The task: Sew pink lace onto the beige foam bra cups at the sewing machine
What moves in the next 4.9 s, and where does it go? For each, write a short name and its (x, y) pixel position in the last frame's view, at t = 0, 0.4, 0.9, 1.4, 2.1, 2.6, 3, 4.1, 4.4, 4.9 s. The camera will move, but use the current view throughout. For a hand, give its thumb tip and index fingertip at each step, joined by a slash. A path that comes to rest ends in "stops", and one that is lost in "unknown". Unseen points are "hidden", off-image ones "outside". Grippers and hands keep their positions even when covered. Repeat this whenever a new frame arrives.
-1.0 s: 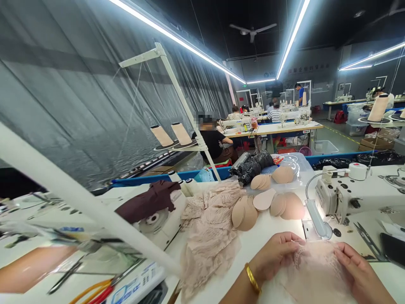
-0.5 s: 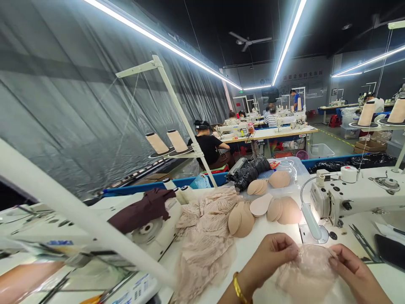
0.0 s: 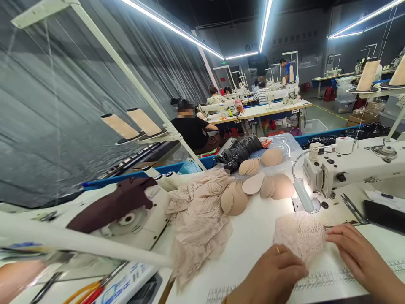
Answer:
pink lace bra cup piece: (299, 236) (292, 247) (290, 268) (299, 242) stops
left hand: (301, 280)/(310, 279) (298, 289)/(292, 261) (298, 242)/(294, 235) (301, 221)/(296, 219) (301, 221)/(294, 222) (296, 216)/(291, 217) (296, 216)/(289, 217) (308, 229)/(301, 215) (306, 225)/(300, 217) (305, 225)/(300, 217)
right hand: (338, 246)/(323, 240) (338, 264)/(324, 264) (310, 242)/(311, 248) (310, 215)/(310, 226) (312, 214)/(310, 224) (310, 217)/(309, 218) (311, 215)/(309, 216) (310, 218)/(307, 216) stops

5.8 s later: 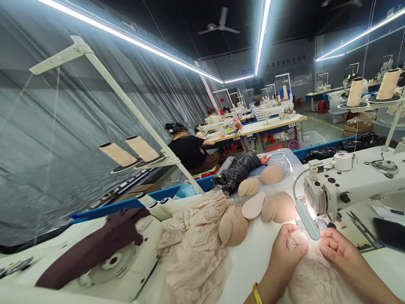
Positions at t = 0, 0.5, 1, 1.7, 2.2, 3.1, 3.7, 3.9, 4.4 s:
pink lace bra cup piece: (314, 272) (318, 280) (314, 273) (309, 271) (330, 279) (320, 272) stops
dark metal thread snips: (363, 230) (363, 230) (363, 230) (359, 230) (337, 253) (336, 242) stops
left hand: (308, 246)/(299, 233) (322, 261)/(311, 255) (311, 254)/(301, 243) (299, 249)/(300, 254) (322, 286)/(324, 280) (317, 252)/(309, 246) (314, 250)/(310, 245) (316, 250)/(309, 245) (317, 249)/(308, 245)
right hand: (322, 241)/(318, 239) (319, 245)/(319, 241) (321, 243)/(319, 240) (363, 239)/(351, 229) (332, 272)/(317, 247) (319, 244)/(320, 244) (319, 245)/(320, 241) stops

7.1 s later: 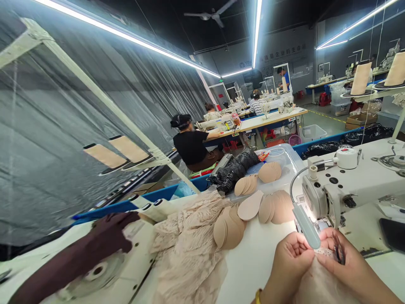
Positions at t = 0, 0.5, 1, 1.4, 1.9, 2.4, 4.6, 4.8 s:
pink lace bra cup piece: (320, 280) (320, 279) (320, 280) (320, 280) (321, 281) (331, 287) (329, 284) (324, 283)
dark metal thread snips: (339, 248) (339, 248) (340, 250) (340, 249) (340, 250) (339, 256) (354, 274) (346, 261)
left hand: (316, 255)/(309, 252) (317, 253)/(309, 249) (316, 256)/(307, 246) (319, 257)/(308, 246) (317, 253)/(308, 245) (331, 280)/(320, 274) unknown
right hand: (317, 252)/(319, 241) (320, 249)/(322, 243) (318, 254)/(321, 245) (318, 251)/(320, 242) (320, 253)/(320, 242) (320, 253)/(321, 258) (334, 254)/(333, 264) (328, 249)/(330, 263)

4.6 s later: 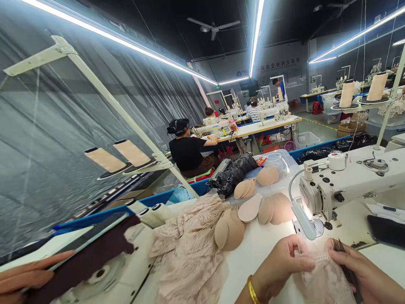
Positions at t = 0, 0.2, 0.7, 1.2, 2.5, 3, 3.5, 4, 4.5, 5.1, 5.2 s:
pink lace bra cup piece: (324, 274) (319, 272) (313, 265) (314, 268) (316, 276) (313, 270) stops
dark metal thread snips: (345, 263) (338, 252) (334, 245) (330, 245) (328, 246) (329, 244) (329, 243) (331, 240) stops
right hand: (328, 246)/(327, 257) (322, 242)/(324, 256) (320, 242)/(324, 253) (315, 245)/(320, 255) (312, 242)/(319, 258) (313, 243)/(316, 254) (311, 246)/(316, 251) (315, 238)/(318, 247) (316, 237)/(320, 246) (314, 239)/(313, 236) (313, 242)/(313, 236)

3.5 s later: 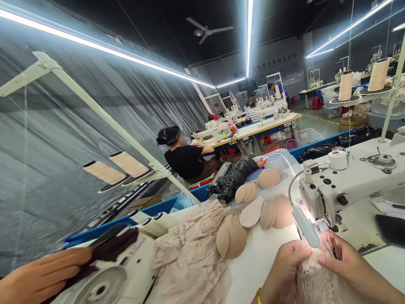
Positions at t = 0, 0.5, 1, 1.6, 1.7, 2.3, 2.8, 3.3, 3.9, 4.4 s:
dark metal thread snips: (335, 247) (337, 245) (337, 244) (339, 243) stops
left hand: (315, 250)/(313, 259) (318, 260)/(321, 262) (317, 259)/(318, 260) (319, 257)/(318, 263) (321, 260)/(320, 263) (317, 252)/(314, 264) (319, 267)/(305, 252) (314, 265)/(306, 250) (307, 256)/(306, 255) (309, 254)/(304, 262)
right hand: (316, 252)/(322, 256) (320, 243)/(325, 252) (321, 243)/(326, 251) (320, 244)/(319, 239) (318, 247)/(318, 239) (323, 239)/(323, 239) (321, 245)/(322, 234) (320, 247)/(320, 234) (320, 246)/(321, 236) (321, 247)/(325, 240)

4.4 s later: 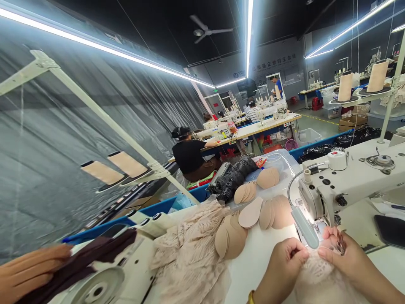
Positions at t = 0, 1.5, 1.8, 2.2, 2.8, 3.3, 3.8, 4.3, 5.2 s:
pink lace bra cup piece: (317, 272) (317, 271) (319, 271) (321, 273) (320, 280) (316, 277) (313, 276) (312, 272) (316, 273)
left hand: (308, 254)/(303, 262) (310, 257)/(305, 255) (300, 254)/(303, 253) (298, 257)/(305, 258) (317, 255)/(305, 257) (313, 254)/(307, 254) (315, 260)/(308, 255) (306, 249)/(305, 248) (316, 257)/(319, 251)
right hand: (320, 247)/(324, 240) (320, 247)/(328, 248) unknown

